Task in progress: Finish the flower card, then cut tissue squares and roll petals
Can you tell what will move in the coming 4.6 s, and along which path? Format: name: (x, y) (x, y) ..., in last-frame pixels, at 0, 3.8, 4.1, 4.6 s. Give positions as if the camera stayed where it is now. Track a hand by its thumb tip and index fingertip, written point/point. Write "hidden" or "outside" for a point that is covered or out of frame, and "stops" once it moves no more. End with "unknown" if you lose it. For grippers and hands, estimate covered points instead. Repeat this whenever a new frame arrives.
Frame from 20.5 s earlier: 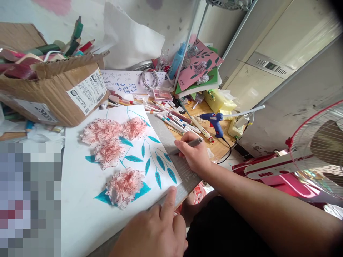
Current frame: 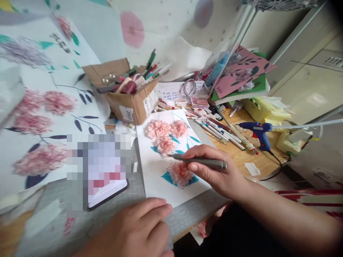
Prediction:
gray marker pen: (197, 160) (189, 166) (186, 169) (189, 166)
right hand: (187, 170)/(182, 161) (179, 168)/(185, 173) (177, 172)/(183, 175) (180, 170)/(188, 174)

